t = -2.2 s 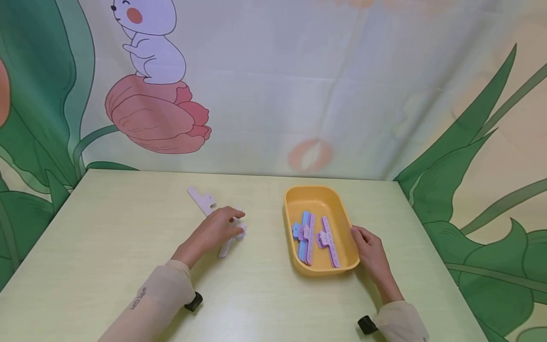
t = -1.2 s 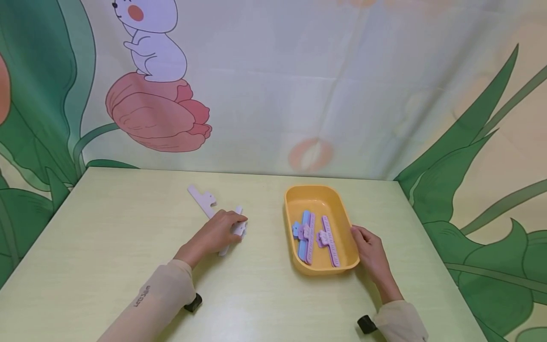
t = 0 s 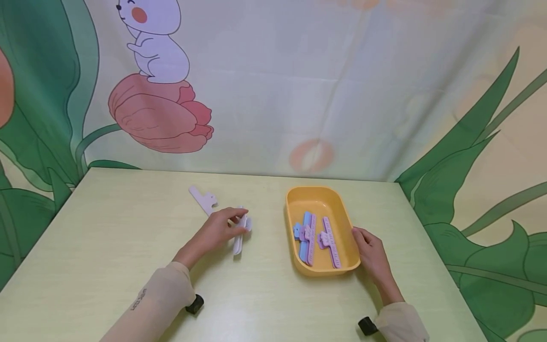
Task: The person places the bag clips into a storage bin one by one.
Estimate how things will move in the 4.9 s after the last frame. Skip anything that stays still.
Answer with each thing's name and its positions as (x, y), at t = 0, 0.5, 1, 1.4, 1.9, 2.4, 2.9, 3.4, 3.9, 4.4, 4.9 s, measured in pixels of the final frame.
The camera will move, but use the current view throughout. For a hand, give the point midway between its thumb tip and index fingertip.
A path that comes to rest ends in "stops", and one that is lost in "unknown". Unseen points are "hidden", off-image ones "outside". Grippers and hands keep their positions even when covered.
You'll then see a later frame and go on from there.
white bag clip: (241, 232) (242, 230) (240, 221) (236, 213) (225, 200) (215, 193) (206, 191) (204, 191) (212, 192) (232, 195) (253, 200)
left hand: (244, 216) (244, 213) (242, 205) (238, 197) (227, 185) (217, 178) (209, 174) (207, 175) (215, 176) (233, 180) (252, 186)

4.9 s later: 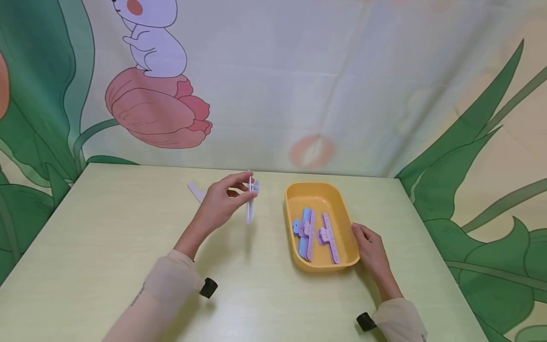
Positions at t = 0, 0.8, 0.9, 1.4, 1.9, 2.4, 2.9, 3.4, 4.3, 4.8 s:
white bag clip: (251, 197) (284, 208) (287, 209) (299, 216) (314, 221) (327, 225) (337, 226) (345, 227) (334, 236) (334, 236)
left hand: (251, 182) (282, 192) (284, 193) (296, 198) (310, 206) (321, 208) (332, 207) (337, 207) (334, 205) (335, 195)

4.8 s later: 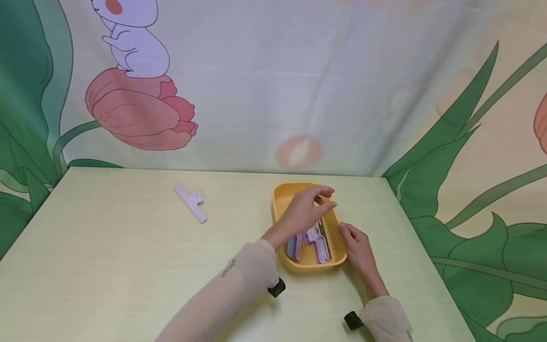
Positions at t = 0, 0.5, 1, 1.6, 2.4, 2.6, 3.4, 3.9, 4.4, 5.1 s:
left hand: (322, 194) (321, 184) (314, 175) (297, 173) (276, 168) (269, 167) (245, 167) (230, 166) (218, 166) (202, 165)

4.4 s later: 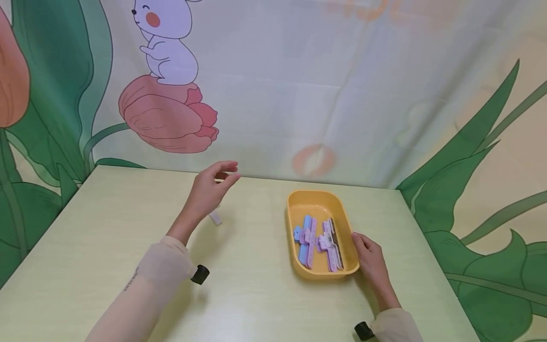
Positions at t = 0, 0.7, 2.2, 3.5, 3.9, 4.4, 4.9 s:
left hand: (237, 170) (221, 168) (217, 177) (219, 190) (218, 193) stops

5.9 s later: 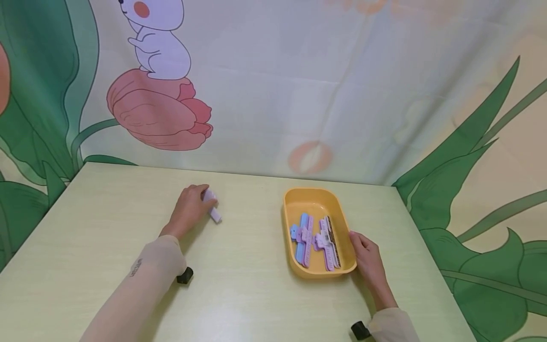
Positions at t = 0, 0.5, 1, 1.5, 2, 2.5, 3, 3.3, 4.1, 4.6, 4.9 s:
pale lavender bag clip: (209, 203) (208, 196) (206, 190) (206, 184) (207, 177) (205, 172) (204, 169) (203, 169) (214, 171) (232, 175) (242, 178)
left hand: (213, 190) (210, 184) (208, 179) (207, 173) (209, 164) (208, 160) (206, 156) (205, 156) (215, 158) (232, 162) (241, 165)

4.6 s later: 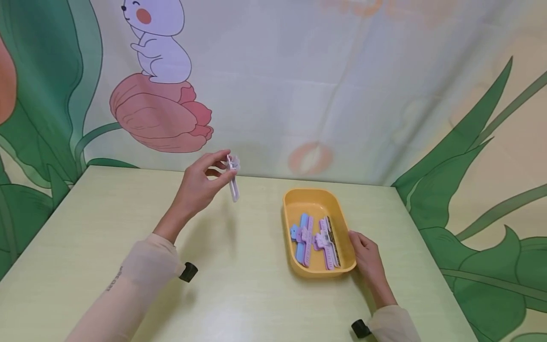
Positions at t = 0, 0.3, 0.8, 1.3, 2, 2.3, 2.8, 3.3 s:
pale lavender bag clip: (232, 176) (242, 179) (260, 185) (278, 193) (300, 208) (308, 214) (320, 223) (324, 227)
left hand: (232, 163) (241, 166) (257, 171) (274, 178) (295, 193) (302, 198) (314, 205) (319, 210)

